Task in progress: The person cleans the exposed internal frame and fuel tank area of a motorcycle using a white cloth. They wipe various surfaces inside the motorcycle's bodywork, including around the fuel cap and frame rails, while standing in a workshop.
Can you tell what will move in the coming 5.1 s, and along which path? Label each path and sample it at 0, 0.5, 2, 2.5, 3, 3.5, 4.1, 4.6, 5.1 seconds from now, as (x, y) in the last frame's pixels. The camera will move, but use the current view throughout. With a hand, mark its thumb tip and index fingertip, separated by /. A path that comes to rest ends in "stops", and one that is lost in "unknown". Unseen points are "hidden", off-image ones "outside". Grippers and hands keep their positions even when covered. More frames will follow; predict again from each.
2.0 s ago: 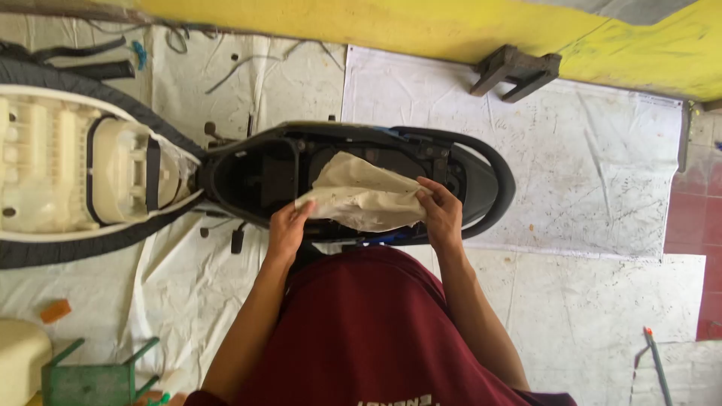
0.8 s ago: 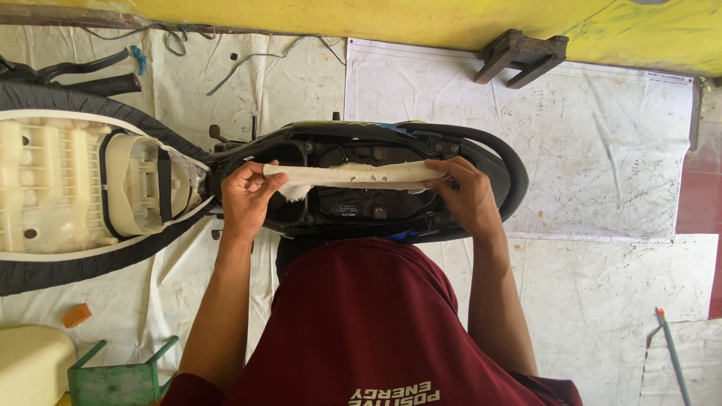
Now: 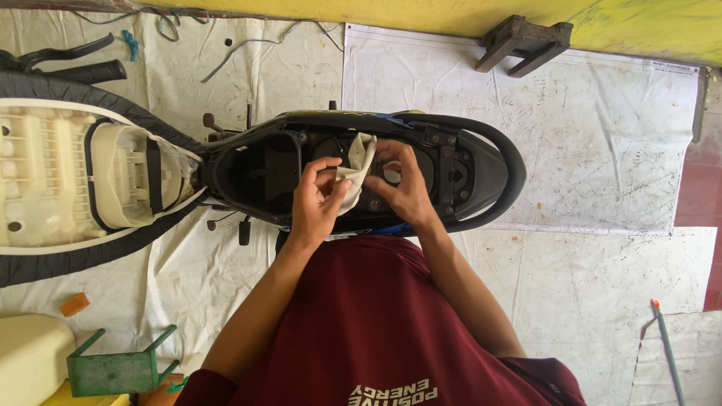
white cloth: (355, 169) (353, 183) (408, 139) (311, 181) (288, 199) (290, 192) (274, 192) (239, 175) (351, 154)
left hand: (346, 181)/(337, 160) (318, 164)/(301, 167) (299, 206)/(297, 195) (229, 202)/(233, 191) (221, 195)/(228, 185) (217, 196)/(226, 188) (215, 198)/(225, 190) (238, 164)/(256, 159) (345, 169)/(354, 136)
right hand: (373, 175)/(375, 157) (370, 180)/(386, 147) (401, 147)/(412, 125) (323, 166)/(322, 176) (300, 175)/(302, 187) (296, 179)/(301, 181) (292, 177)/(292, 182) (277, 198)/(273, 196) (377, 148)/(388, 120)

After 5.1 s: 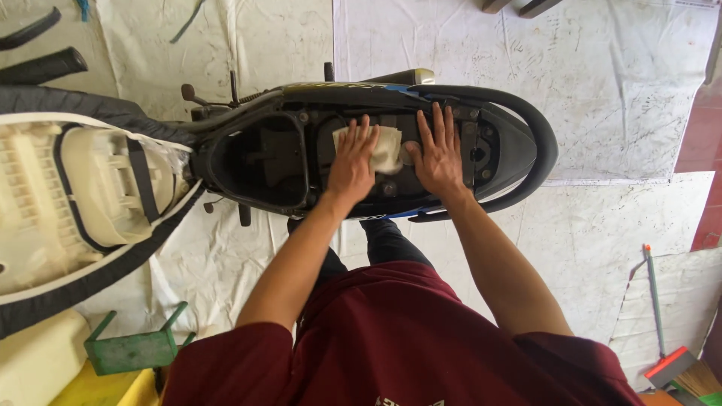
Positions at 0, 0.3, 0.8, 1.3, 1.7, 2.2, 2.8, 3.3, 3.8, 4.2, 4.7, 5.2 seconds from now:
white cloth: (376, 149) (377, 202) (353, 173) (346, 163) (348, 182) (350, 173) (341, 169) (309, 174) (366, 212) (319, 137) (368, 195) (281, 222)
left hand: (368, 165)/(380, 130) (360, 211)/(365, 198) (349, 186)/(346, 155) (338, 177)/(333, 144) (340, 198)/(332, 181) (339, 174)/(353, 164) (325, 177)/(345, 155) (293, 183)/(302, 165) (345, 214)/(333, 184) (231, 219)/(208, 193) (201, 217)/(188, 189) (210, 211)/(204, 177)
right hand: (408, 145)/(420, 112) (409, 143)/(420, 111) (410, 144)/(422, 112) (412, 146)/(425, 112) (414, 147)/(426, 114) (414, 146)/(426, 112) (412, 146)/(424, 114) (412, 146)/(425, 113) (370, 211)/(361, 201) (328, 153)/(306, 126) (368, 216)/(350, 205) (302, 229)/(296, 210)

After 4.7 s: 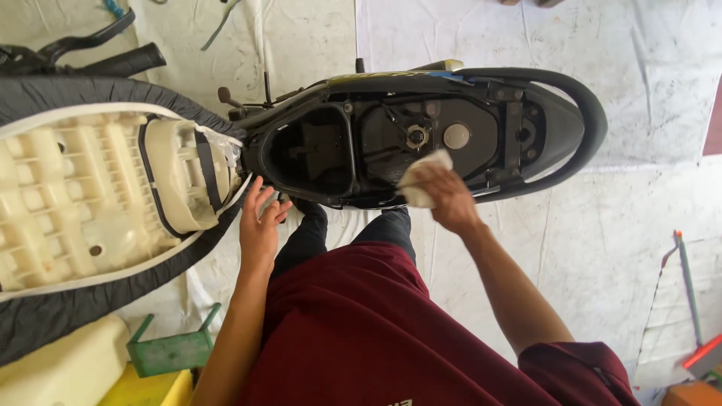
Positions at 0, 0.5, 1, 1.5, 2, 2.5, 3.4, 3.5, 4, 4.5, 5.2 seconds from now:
white cloth: (423, 178) (338, 209) (466, 134) (423, 113) (500, 128) (408, 223) (469, 182) (466, 184) (357, 244) (374, 198) (385, 149)
left hand: (274, 202)/(259, 177) (283, 196)/(275, 164) (381, 196)/(374, 169) (409, 181)/(397, 152) (416, 182)/(403, 149) (352, 185)/(356, 179) (286, 220)/(301, 214) (286, 218)/(302, 214) (357, 226)/(361, 214) (350, 188)/(365, 177) (399, 159)/(401, 133)
right hand: (423, 198)/(407, 188) (359, 214)/(352, 196) (464, 157)/(443, 135) (428, 130)/(407, 126) (519, 144)/(494, 124) (434, 231)/(411, 200) (459, 191)/(454, 183) (462, 196)/(469, 180) (364, 228)/(352, 223) (409, 208)/(407, 188) (462, 158)/(472, 120)

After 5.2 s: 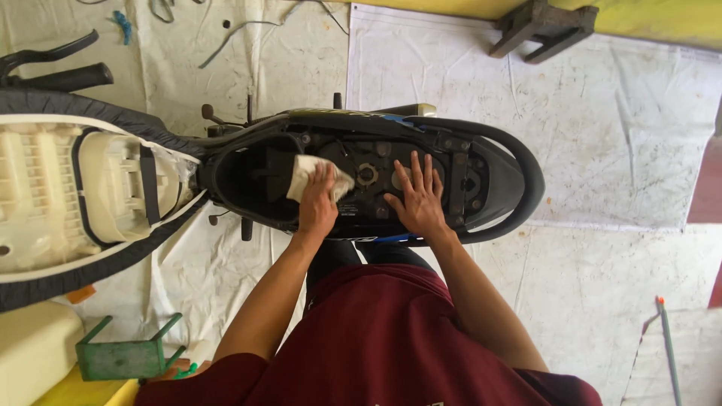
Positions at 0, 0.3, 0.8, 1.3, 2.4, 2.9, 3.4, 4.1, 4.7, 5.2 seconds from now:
white cloth: (316, 179) (317, 195) (374, 231) (382, 181) (285, 174) (296, 196) (282, 252) (388, 183) (379, 180) (318, 145)
left hand: (330, 190)/(331, 166) (329, 205)/(329, 192) (363, 217)/(359, 211) (229, 204)/(249, 205) (202, 225)/(215, 219) (206, 224)/(218, 217) (206, 219)/(222, 212) (331, 152)/(336, 150) (314, 149)/(322, 149) (235, 175)/(255, 170)
right hand: (386, 196)/(398, 162) (381, 199)/(394, 161) (379, 226)/(370, 225) (393, 192)/(376, 162) (301, 182)/(282, 152) (305, 203)/(294, 188) (293, 248)/(282, 238) (398, 195)/(394, 169) (385, 194)/(385, 173) (328, 165)/(318, 134)

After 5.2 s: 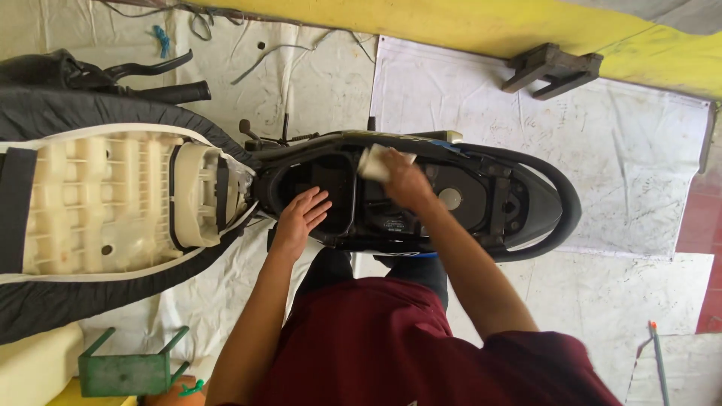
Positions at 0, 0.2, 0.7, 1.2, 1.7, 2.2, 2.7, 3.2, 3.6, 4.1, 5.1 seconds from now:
white cloth: (378, 164) (359, 215) (362, 228) (479, 213) (357, 244) (358, 192) (367, 207) (392, 211) (440, 251) (374, 235) (387, 160)
left hand: (306, 190)/(318, 185) (291, 204)/(304, 197) (306, 211)/(317, 206) (317, 217)/(328, 212) (336, 234)/(349, 234) (363, 203)/(351, 191) (376, 208)/(381, 193) (406, 222)/(413, 209) (439, 232)/(425, 221) (299, 232)/(292, 224) (264, 232)/(270, 227)
right hand: (387, 183)/(378, 153) (371, 225)/(357, 208) (368, 244)/(355, 225) (478, 230)/(486, 211) (361, 240)/(354, 238) (463, 207)/(457, 192) (505, 218)/(499, 208) (506, 211)/(498, 202) (442, 245)/(432, 222) (379, 247)/(372, 222) (385, 183)/(377, 156)

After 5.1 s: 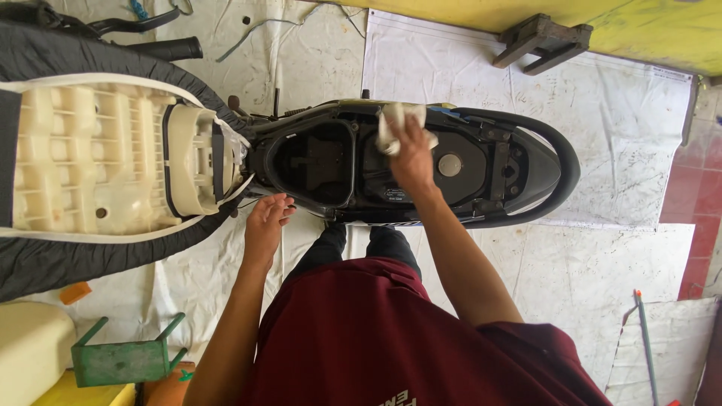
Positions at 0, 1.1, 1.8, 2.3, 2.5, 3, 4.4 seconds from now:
white cloth: (400, 126) (449, 176) (418, 127) (348, 109) (351, 111) (499, 141) (464, 151)
left hand: (281, 202)/(286, 198) (281, 210)/(287, 205) (311, 209)/(317, 207) (331, 207)/(334, 202) (350, 197)/(351, 193) (392, 165)/(393, 165) (287, 198)/(295, 195)
right hand: (399, 150)/(391, 122) (449, 190)/(449, 173) (424, 129)/(430, 106) (367, 123)/(354, 102) (363, 116)/(339, 99) (513, 148)/(504, 124) (456, 161)/(472, 146)

